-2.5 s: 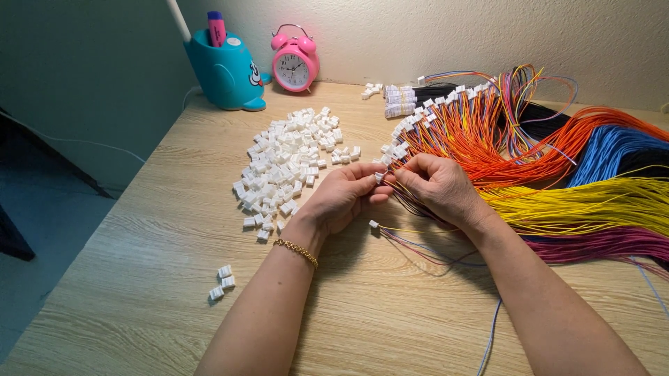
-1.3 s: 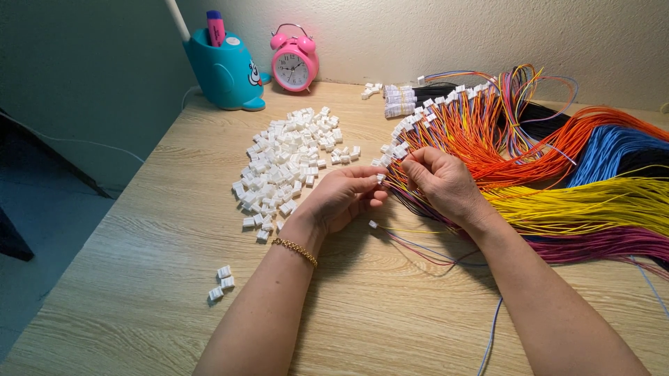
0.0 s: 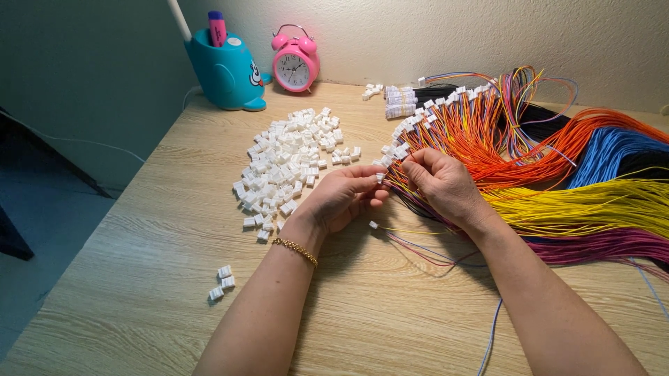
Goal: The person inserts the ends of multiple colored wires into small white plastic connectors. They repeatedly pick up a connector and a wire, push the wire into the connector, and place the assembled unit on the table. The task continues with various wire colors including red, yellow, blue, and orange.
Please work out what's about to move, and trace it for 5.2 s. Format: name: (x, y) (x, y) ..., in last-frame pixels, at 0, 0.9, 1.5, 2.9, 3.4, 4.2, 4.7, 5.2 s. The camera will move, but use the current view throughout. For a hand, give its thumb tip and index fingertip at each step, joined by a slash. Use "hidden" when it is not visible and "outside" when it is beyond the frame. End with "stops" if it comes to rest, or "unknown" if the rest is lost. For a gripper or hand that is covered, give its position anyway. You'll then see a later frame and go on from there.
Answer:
single orange wire: (403, 162) (404, 162) (404, 162) (470, 158) (465, 160) (460, 164) stops
left hand: (379, 177)/(386, 169) (376, 177)/(385, 169) (377, 178)/(385, 169) (375, 181)/(379, 174) stops
right hand: (403, 163)/(402, 172) (404, 160)/(404, 172) (404, 160)/(404, 172) (463, 156)/(456, 165) (457, 162)/(451, 172) (452, 166)/(448, 181) stops

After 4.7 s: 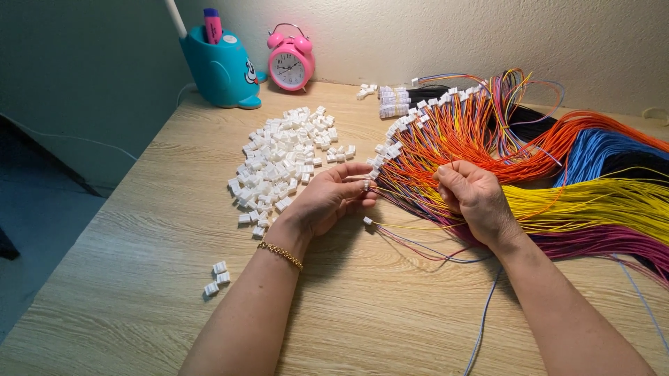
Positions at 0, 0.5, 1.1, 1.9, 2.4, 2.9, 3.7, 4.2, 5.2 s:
white connector with colored wires: (367, 185) (368, 184) (368, 185) hidden hidden (361, 200) stops
white connector with colored wires: (368, 220) (368, 220) (368, 220) (372, 224) (370, 210) (368, 226) (357, 226) stops
left hand: (365, 184)/(371, 168) (367, 184)/(372, 168) (368, 186)/(370, 172) (368, 228)/(373, 220) (371, 217)/(372, 214) (368, 237)/(364, 228) (359, 237)/(355, 228) (366, 223)/(357, 220) (366, 206)/(366, 192)

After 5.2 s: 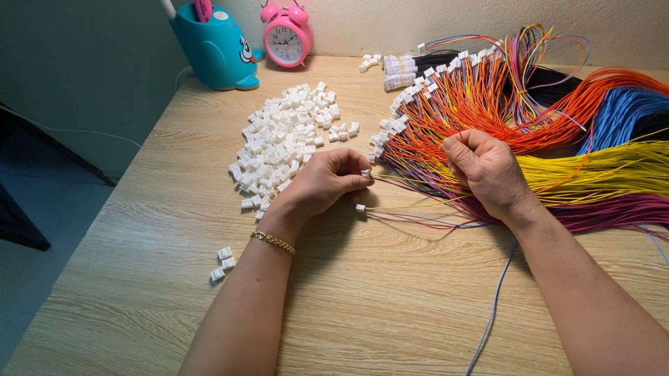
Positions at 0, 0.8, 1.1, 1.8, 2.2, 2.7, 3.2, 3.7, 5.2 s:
single orange wire: (453, 137) (478, 122) (473, 122) (475, 125) (475, 124) (471, 126) (461, 131) (459, 130) (435, 148)
left hand: (371, 185)/(371, 170) (369, 186)/(369, 169) (370, 184)/(371, 167) (372, 185)/(375, 165) (372, 185)/(374, 168) (369, 183)/(373, 167) (370, 165)/(370, 163) (388, 140)/(386, 141) (389, 145)/(381, 138)
right hand: (445, 139)/(444, 153) (471, 122)/(466, 128) (468, 120)/(460, 129) (470, 124)/(461, 134) (469, 124)/(462, 134) (464, 128)/(463, 139) (452, 132)/(453, 143) (451, 131)/(450, 144) (420, 159)/(421, 145)

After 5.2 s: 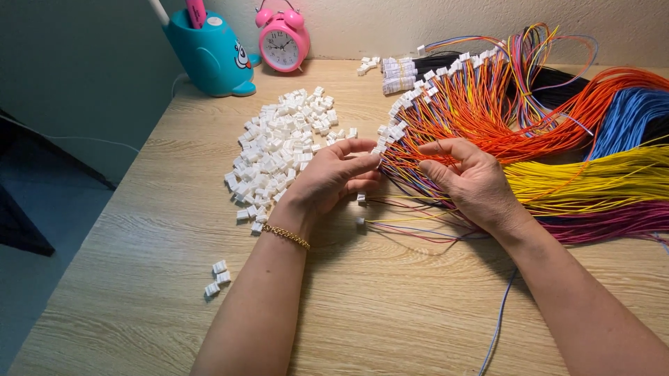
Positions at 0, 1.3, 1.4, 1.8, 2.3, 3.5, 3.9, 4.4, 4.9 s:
white connector with colored wires: (361, 197) (367, 187) (366, 185) (366, 186) (369, 173) stops
single orange wire: (435, 156) (415, 187) (415, 187) (415, 186) (411, 174) (405, 182) stops
left hand: (386, 154)/(379, 145) (369, 184)/(378, 179) (367, 183)/(376, 175) (369, 183)/(375, 176) (373, 175)/(381, 164) (371, 167)/(380, 153) stops
right hand: (420, 167)/(421, 153) (406, 200)/(411, 197) (406, 200)/(410, 197) (408, 197)/(409, 194) (411, 183)/(409, 183) (404, 192)/(407, 192) stops

